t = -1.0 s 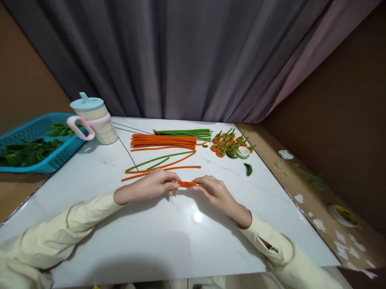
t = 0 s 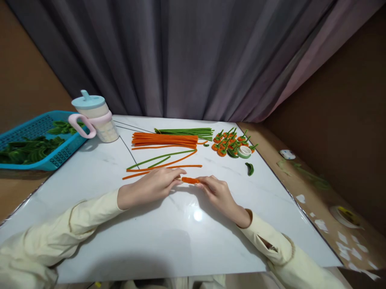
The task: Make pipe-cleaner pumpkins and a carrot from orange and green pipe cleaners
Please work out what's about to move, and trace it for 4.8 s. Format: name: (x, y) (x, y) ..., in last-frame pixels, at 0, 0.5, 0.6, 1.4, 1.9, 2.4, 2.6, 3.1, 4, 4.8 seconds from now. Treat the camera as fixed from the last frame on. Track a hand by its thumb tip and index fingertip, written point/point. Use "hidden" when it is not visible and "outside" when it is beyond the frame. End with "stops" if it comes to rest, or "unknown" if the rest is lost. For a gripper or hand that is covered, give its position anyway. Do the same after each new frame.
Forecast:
orange pipe-cleaner coil (carrot body): (190, 181) (188, 180) (189, 180) (189, 182) (188, 179) (176, 169) stops
left hand: (182, 181)/(187, 178) (179, 176)/(179, 182) (179, 176)/(176, 184) (179, 179)/(178, 186) (181, 177)/(178, 183) (168, 167)/(165, 172) (169, 168)/(165, 173) (169, 169)/(168, 173) stops
right hand: (198, 183)/(194, 182) (198, 183)/(194, 180) (198, 183)/(196, 181) (197, 184)/(197, 183) (196, 180)/(197, 181) (181, 170)/(185, 175) (180, 172)/(183, 180) (181, 172)/(183, 179) (182, 169)/(185, 161) (181, 169)/(183, 162)

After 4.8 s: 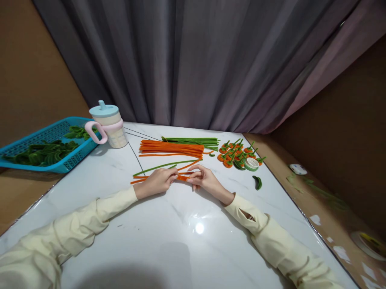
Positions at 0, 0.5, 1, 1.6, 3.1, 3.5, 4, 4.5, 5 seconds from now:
orange pipe-cleaner coil (carrot body): (182, 178) (182, 178) (177, 181) (175, 190) stops
thin wooden stick: hidden hidden (171, 181) (169, 192) (170, 191) (169, 191) (170, 192) (171, 192) (183, 189)
left hand: (175, 176)/(175, 181) (175, 174)/(174, 180) (182, 173)/(174, 186) (188, 185)/(176, 196) (188, 186)/(175, 193) (187, 187)/(174, 194) (187, 187)/(177, 196) (190, 183)/(181, 197) (191, 188)/(177, 195)
right hand: (186, 179)/(189, 172) (187, 179)/(188, 171) (189, 180)/(188, 174) (188, 186)/(185, 178) stops

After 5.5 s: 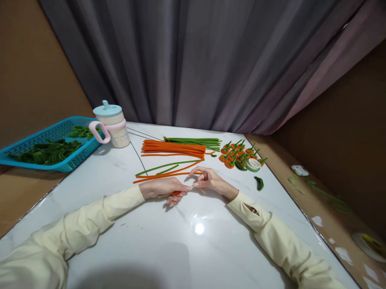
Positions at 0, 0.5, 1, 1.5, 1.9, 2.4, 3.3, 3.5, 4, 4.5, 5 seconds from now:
thin wooden stick: (189, 188) (191, 186) (194, 185) (197, 184) (253, 168) (303, 178) (278, 172) (292, 166) (230, 175) (233, 180) (233, 180)
long green pipe cleaner: (168, 164) (168, 164) (168, 164) (168, 164) (168, 164) (168, 164) (168, 164) (168, 164) (168, 164) (165, 166) (172, 126)
left hand: (195, 188)/(177, 194) (194, 186)/(177, 192) (194, 185)/(177, 191) (194, 184)/(177, 191) (188, 182)/(172, 189) (188, 178)/(177, 188) (189, 180)/(176, 189) (188, 181)/(176, 189) (189, 189)/(176, 190) (190, 199)/(179, 197) (187, 174)/(185, 193)
right hand: (194, 186)/(191, 177) (196, 184)/(194, 175) (202, 181)/(198, 173) (207, 179)/(202, 171) (273, 165)/(265, 158) (321, 183)/(321, 189) (278, 190)/(284, 193) (292, 188)/(297, 189) (241, 189)/(241, 190) (168, 167)/(168, 166) (173, 126)/(166, 129)

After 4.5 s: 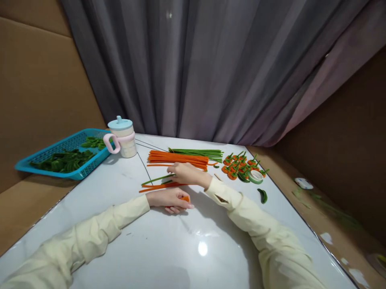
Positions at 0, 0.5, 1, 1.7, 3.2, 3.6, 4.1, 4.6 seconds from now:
orange pipe-cleaner coil (carrot body): (183, 199) (177, 199) (201, 176) (205, 178) (203, 179) (204, 181) (200, 179) (204, 177)
long green pipe cleaner: (169, 176) (177, 138) (271, 156) (275, 160) (256, 162) (250, 163) (225, 168) (222, 169)
left hand: (194, 208)/(184, 206) (192, 184)/(189, 202) (219, 162)/(211, 183) (221, 162)/(199, 182) (222, 164)/(199, 183) (222, 166)/(198, 184) (222, 161)/(202, 182) (222, 161)/(203, 181)
right hand: (173, 177)/(173, 176) (179, 140)/(173, 141) (285, 154)/(262, 159) (268, 161)/(245, 169) (239, 166)/(223, 176) (234, 167)/(219, 178) (232, 163)/(220, 171) (221, 168)/(214, 178)

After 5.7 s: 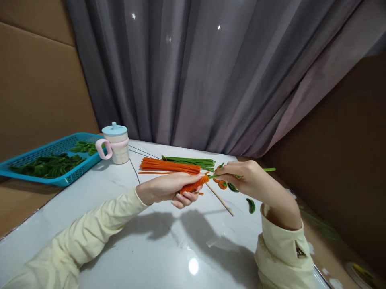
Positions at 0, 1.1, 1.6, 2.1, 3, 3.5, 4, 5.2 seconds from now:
orange pipe-cleaner coil (carrot body): (194, 185) (192, 191) (192, 191) (191, 190) (189, 189) (189, 189) (185, 178) (177, 172)
long green pipe cleaner: (215, 176) (209, 178) (208, 178) (209, 176) (204, 177) (204, 178) (207, 175) (193, 162)
left hand: (207, 172)/(196, 191) (204, 174)/(196, 194) (206, 175)/(200, 193) (203, 174)/(207, 191) (207, 175)/(195, 188) (207, 175)/(195, 189) (202, 166)/(190, 176) (192, 158)/(178, 166)
right hand: (220, 173)/(214, 180) (214, 174)/(204, 180) (214, 174)/(205, 182) (218, 170)/(210, 178) (216, 172)/(206, 183) (214, 171)/(205, 180) (229, 189)/(210, 192) (227, 208)/(198, 180)

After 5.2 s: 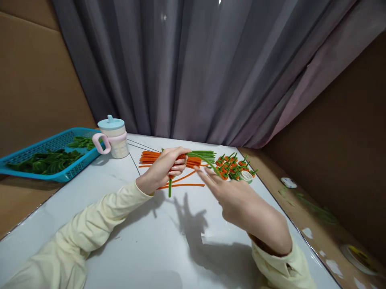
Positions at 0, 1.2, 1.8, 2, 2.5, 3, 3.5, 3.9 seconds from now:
orange pipe-cleaner coil (carrot body): (177, 165) (189, 174) (190, 176) (186, 178) (187, 177) (188, 175) (183, 179) (182, 173)
long green pipe cleaner: (194, 154) (205, 168) (205, 169) (205, 167) (206, 167) (206, 166) (205, 161) (202, 170)
left hand: (193, 150)/(178, 158) (207, 162)/(196, 179) (209, 164)/(195, 180) (207, 163)/(196, 180) (207, 165)/(195, 178) (207, 164)/(194, 177) (205, 163)/(194, 178) (202, 163)/(191, 170)
right hand: (229, 199)/(199, 172) (220, 163)/(212, 170) (218, 163)/(210, 172) (218, 162)/(212, 168) (221, 161)/(214, 168) (223, 161)/(216, 169) (223, 163)/(210, 166) (241, 190)/(217, 197)

